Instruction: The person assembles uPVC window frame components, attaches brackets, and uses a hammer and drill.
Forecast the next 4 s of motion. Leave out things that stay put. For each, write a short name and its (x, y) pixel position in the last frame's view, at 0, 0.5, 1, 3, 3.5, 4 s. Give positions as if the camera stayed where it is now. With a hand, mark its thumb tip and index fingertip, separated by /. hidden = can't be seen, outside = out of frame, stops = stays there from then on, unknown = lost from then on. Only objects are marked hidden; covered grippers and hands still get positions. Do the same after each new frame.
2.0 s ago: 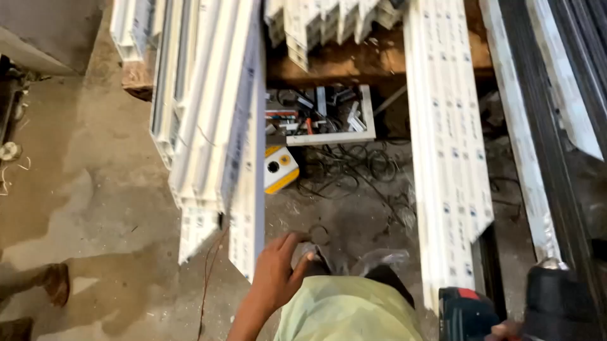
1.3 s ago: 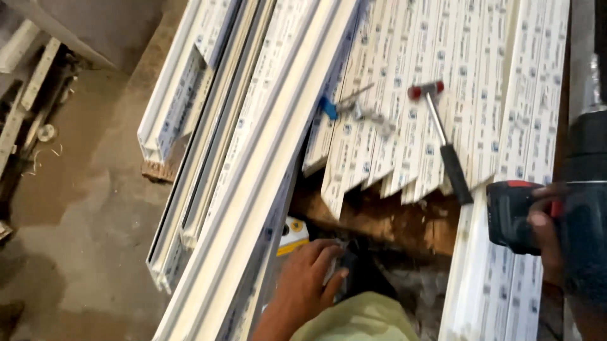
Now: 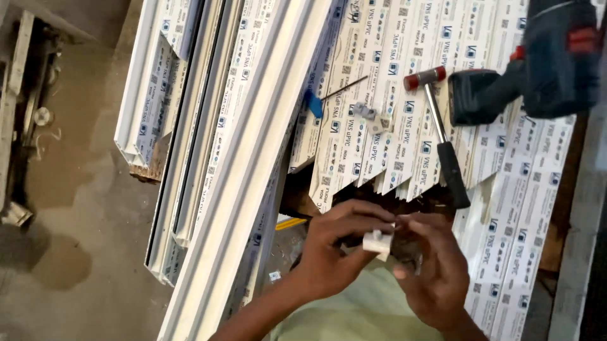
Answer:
small metal bracket: (377, 242) outside outside (389, 226) (392, 112) (416, 144)
left hand: (378, 246)/(385, 229) outside outside (378, 230)/(384, 223) (387, 110)/(391, 105) (411, 143)/(423, 141)
right hand: (400, 261)/(420, 222) outside outside unknown

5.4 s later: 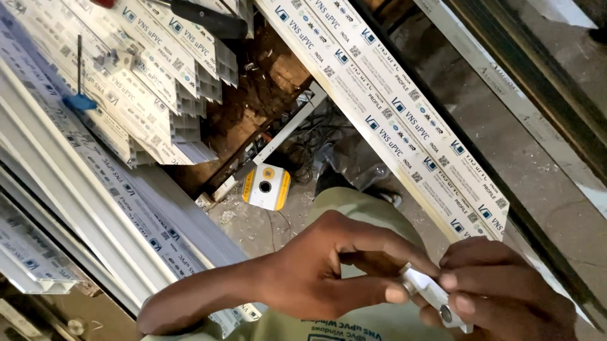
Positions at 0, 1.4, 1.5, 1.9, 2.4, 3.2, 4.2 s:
red-tipped mallet with black grip: (180, 8) (180, 8) (180, 8) (180, 8) (225, 69) (287, 153) (261, 165)
small metal bracket: (434, 297) (440, 309) (423, 294) (249, 178) (259, 164) (268, 153) hidden
left hand: (401, 296)/(424, 278) (406, 327)/(426, 283) (402, 323)/(412, 271) (260, 179)/(250, 171) (264, 163)/(262, 159) (265, 160)/(266, 158) (257, 156)/(261, 162)
right hand: (434, 316)/(447, 293) (494, 300)/(476, 299) (462, 292)/(457, 291) (260, 195)/(259, 163) (199, 36)/(204, 29) (311, 177)/(312, 158) (295, 176)/(275, 162)

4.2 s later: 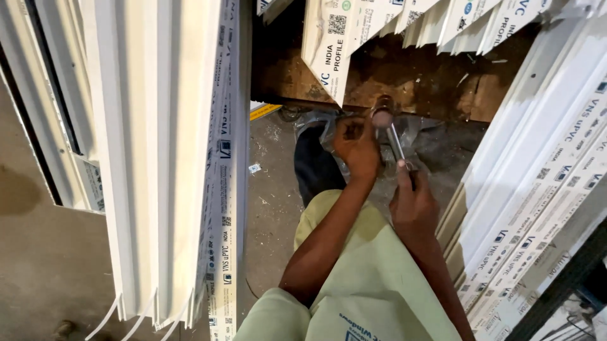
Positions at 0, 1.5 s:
red-tipped mallet with black grip: (398, 153) outside
left hand: (373, 118)/(366, 125) (448, 253)/(439, 255)
right hand: (404, 188)/(411, 164) (493, 268)/(520, 244)

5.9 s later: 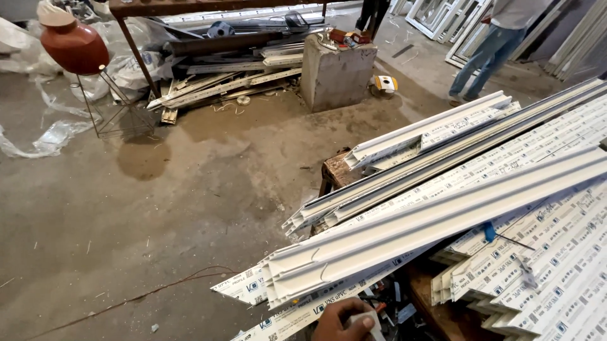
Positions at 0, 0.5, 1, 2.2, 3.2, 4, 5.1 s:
small metal bracket: (368, 325) (370, 311) (390, 329) outside hidden hidden hidden
left hand: (370, 323)/(372, 320) (372, 318)/(370, 305) (391, 339)/(389, 319) outside outside outside outside

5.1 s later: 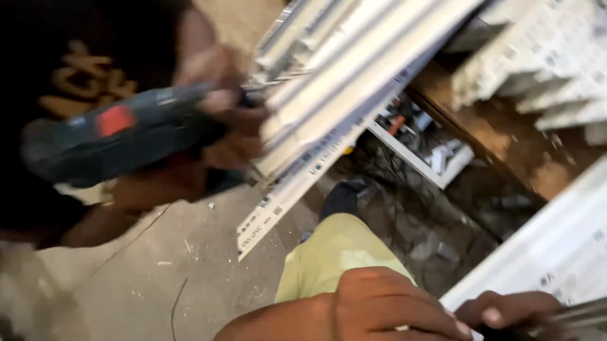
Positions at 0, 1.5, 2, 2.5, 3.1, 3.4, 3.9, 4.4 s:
red-tipped mallet with black grip: (579, 320) hidden hidden (476, 125) outside outside outside outside
small metal bracket: hidden hidden hidden hidden (591, 209) (600, 208) outside outside

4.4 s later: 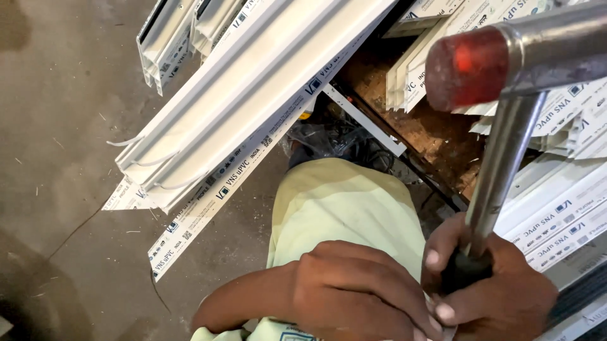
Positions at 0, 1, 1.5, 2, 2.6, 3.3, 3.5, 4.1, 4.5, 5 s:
red-tipped mallet with black grip: (498, 170) (487, 155) (408, 173) (471, 145) (532, 182) (537, 201) (532, 174) (509, 184) (456, 205) (445, 183)
small metal bracket: (442, 322) (376, 319) (397, 318) (419, 286) (431, 260) (438, 265) (436, 245) (399, 155) (398, 144) (397, 143)
left hand: (408, 338)/(412, 332) (398, 335)/outside (372, 311)/(361, 332) (394, 285)/(381, 294) (413, 264)/(416, 252) (426, 272)/(422, 262) (418, 254)/(422, 247) (407, 157)/(404, 154) (403, 144)/(399, 143) (403, 143)/(395, 142)
right hand: (458, 305)/(448, 264) (434, 302)/(433, 279) (420, 321)/(404, 288) (423, 283)/(422, 263) (431, 255)/(438, 235) (434, 269)/(433, 243) (440, 242)/(445, 218) (455, 206)/(486, 191) (432, 223)/(456, 210) (427, 213)/(448, 194)

